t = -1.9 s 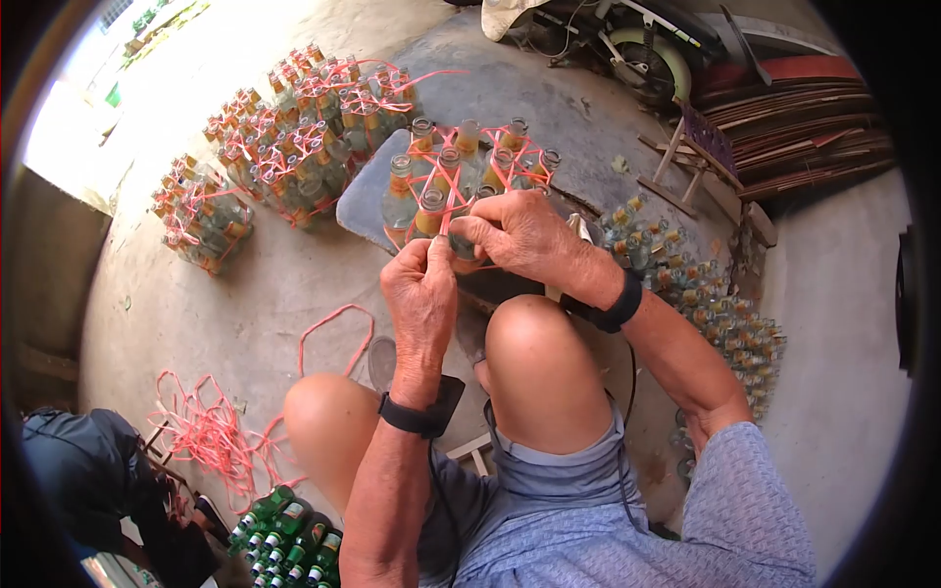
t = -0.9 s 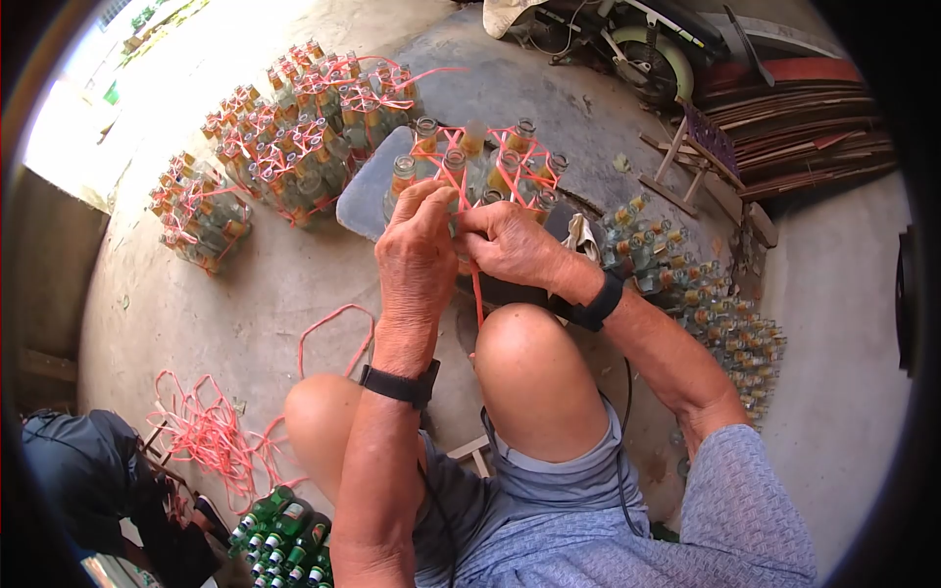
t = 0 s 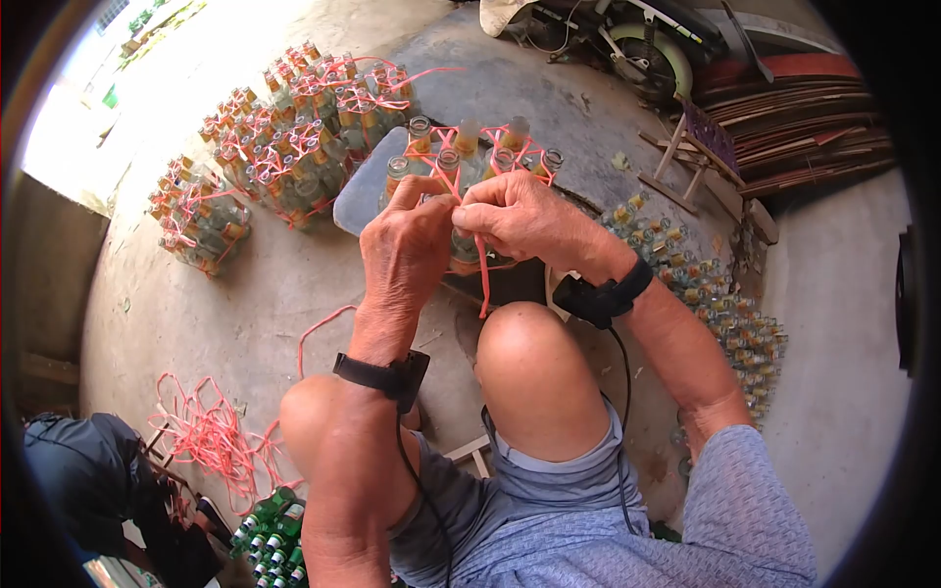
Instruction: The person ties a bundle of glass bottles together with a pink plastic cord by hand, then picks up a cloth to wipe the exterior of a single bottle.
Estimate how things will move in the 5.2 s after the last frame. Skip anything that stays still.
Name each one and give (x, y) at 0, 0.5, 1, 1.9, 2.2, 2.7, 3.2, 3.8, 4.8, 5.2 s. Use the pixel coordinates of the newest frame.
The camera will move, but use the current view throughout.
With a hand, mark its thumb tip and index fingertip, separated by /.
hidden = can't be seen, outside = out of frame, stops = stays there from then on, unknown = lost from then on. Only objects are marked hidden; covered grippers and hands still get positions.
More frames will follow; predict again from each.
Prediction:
pink plastic cord: (457, 203) (458, 179) (452, 175) (452, 183) stops
right hand: (460, 218)/(469, 239) (481, 179)/(491, 199) (473, 170)/(467, 167) (463, 184)/(450, 184) (459, 185)/(450, 188) (459, 189)/(451, 187) (461, 185)/(453, 184) (445, 189)/(447, 182) (468, 184)/(465, 178) (461, 183)/(460, 178)

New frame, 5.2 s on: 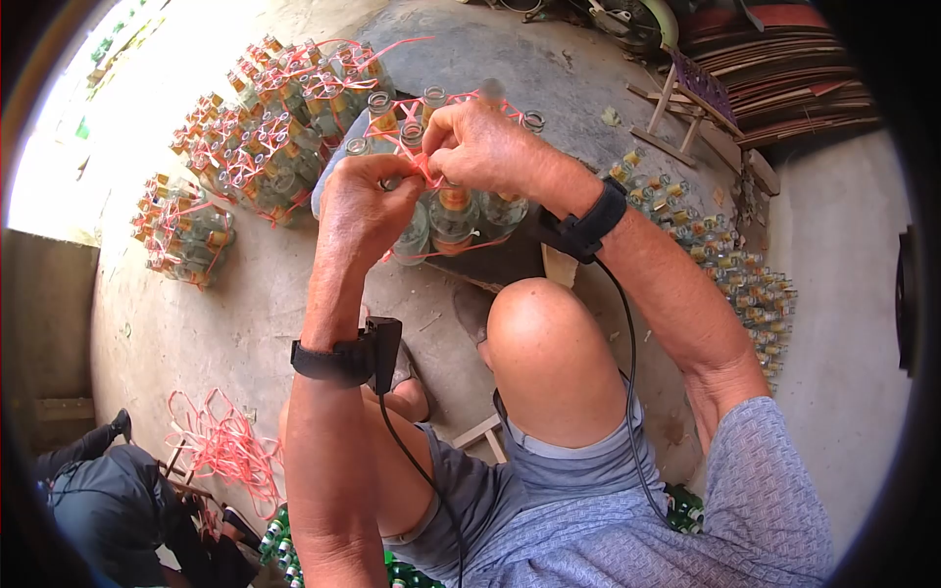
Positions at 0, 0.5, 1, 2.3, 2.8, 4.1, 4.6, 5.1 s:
right hand: (433, 161)/(432, 155) (432, 158)/(430, 153) (425, 159)/(428, 157) (429, 167)/(420, 167) (426, 168)/(419, 169) (435, 161)/(429, 156) (428, 174)/(424, 166) (424, 174)/(422, 165)

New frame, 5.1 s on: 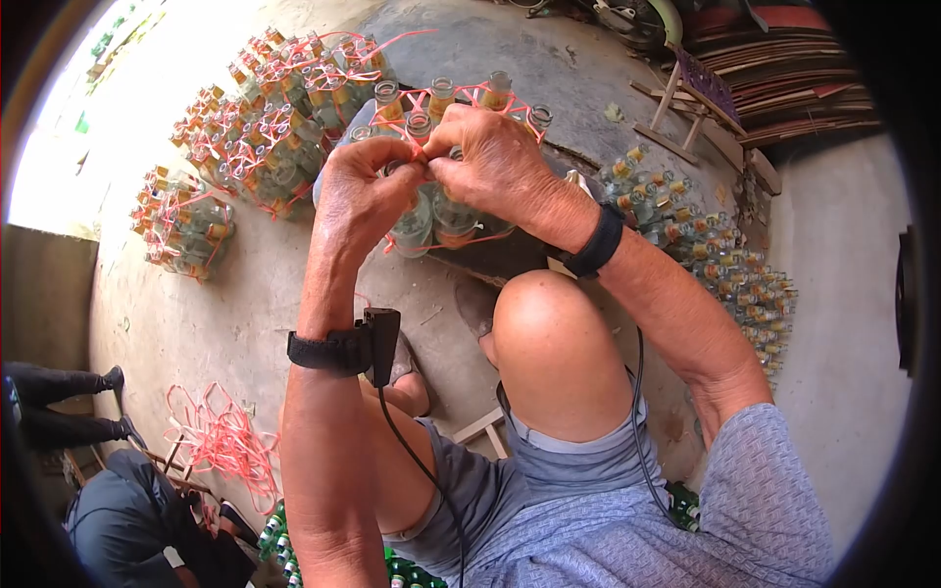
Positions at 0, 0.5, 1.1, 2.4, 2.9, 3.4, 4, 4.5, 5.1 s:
pink plastic cord: (421, 154) (418, 153) (417, 153) (426, 169) (432, 174) (430, 170) (429, 181) stops
right hand: (431, 164)/(429, 155) (433, 168)/(433, 158) (431, 164)/(441, 160) (440, 193)/(441, 188) (439, 209)/(455, 209) (422, 183)/(424, 220) (429, 227)/(439, 245) (441, 247)/(456, 251) (460, 247)/(476, 249)

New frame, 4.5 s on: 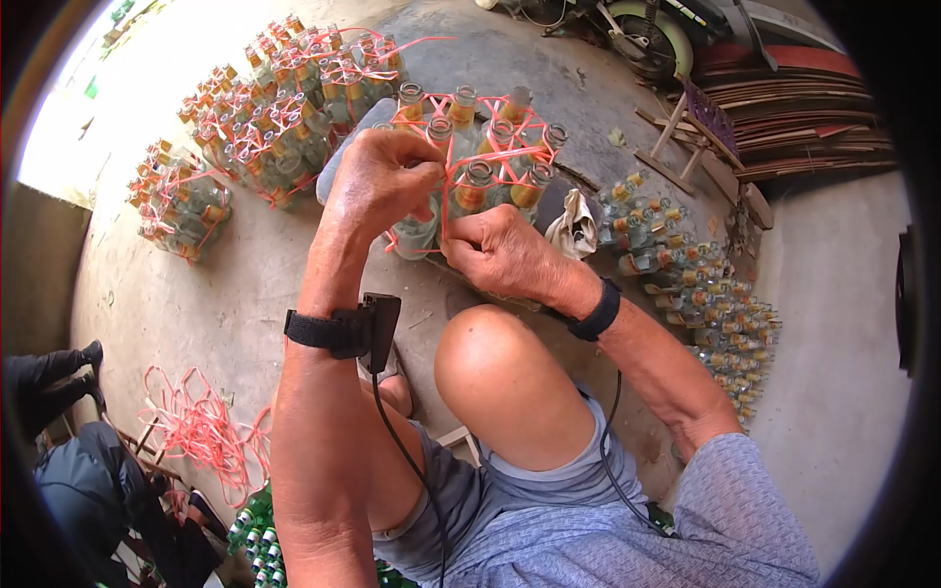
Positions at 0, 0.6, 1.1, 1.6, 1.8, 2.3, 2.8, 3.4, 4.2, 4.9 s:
bundle of clear glass bottles: (465, 169) (465, 169) (465, 169) (465, 169) (465, 169) (465, 169) (449, 181) (430, 203) (409, 227) (422, 189)
pink plastic cord: (447, 184) (448, 183) (449, 181) (449, 174) (449, 174) (453, 177) (445, 170) (409, 172) (440, 153) (430, 151)
left hand: (440, 171)/(440, 169) (442, 168)/(442, 165) (443, 167)/(441, 167) (430, 169)/(438, 168) (429, 167)/(437, 165) (432, 170)/(433, 160) (365, 180)/(374, 161) (353, 215)/(367, 205) (386, 348)/(400, 321) (494, 356)/(498, 335)
right hand: (450, 248)/(464, 254) (467, 251)/(482, 255) (461, 249)/(477, 253) (464, 246)/(481, 250) (469, 242)/(482, 248) (482, 251)/(489, 256) (482, 154)/(485, 117) (438, 160)/(429, 114) (430, 153)/(431, 123) (449, 150)/(437, 114)

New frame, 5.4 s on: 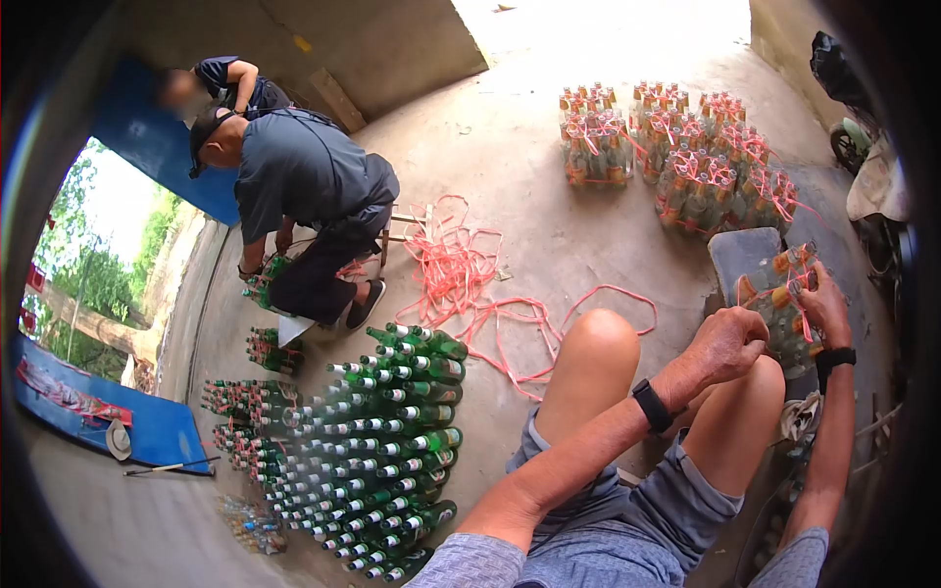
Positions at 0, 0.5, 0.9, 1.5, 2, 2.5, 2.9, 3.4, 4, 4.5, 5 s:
left hand: (756, 342)/(759, 343) (677, 248)/(685, 253) (643, 246)/(650, 250) stops

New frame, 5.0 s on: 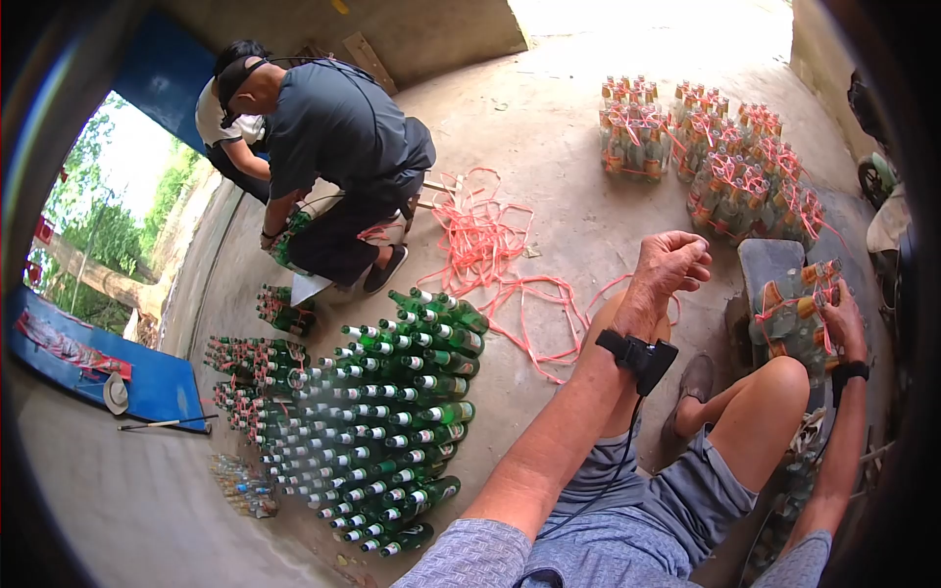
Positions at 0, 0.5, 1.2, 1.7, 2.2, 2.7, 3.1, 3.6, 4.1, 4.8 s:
bundle of clear glass bottles: (794, 316) (793, 315) (793, 316) (794, 316) (806, 320) (812, 316) (806, 304) (783, 258) (696, 177) (649, 172)
pink plastic cord: (820, 300) (819, 300) (819, 301) (819, 300) (822, 302) (827, 295) (824, 286) (795, 238) (696, 157) (643, 155)
right hand: (822, 299)/(832, 292) (824, 298)/(832, 293) (825, 303)/(833, 291) (823, 300)/(831, 288) (828, 310)/(834, 289) (831, 307)/(834, 294) (833, 299)/(833, 287) (807, 248)/(805, 239) (712, 158)/(702, 149) (648, 156)/(647, 154)

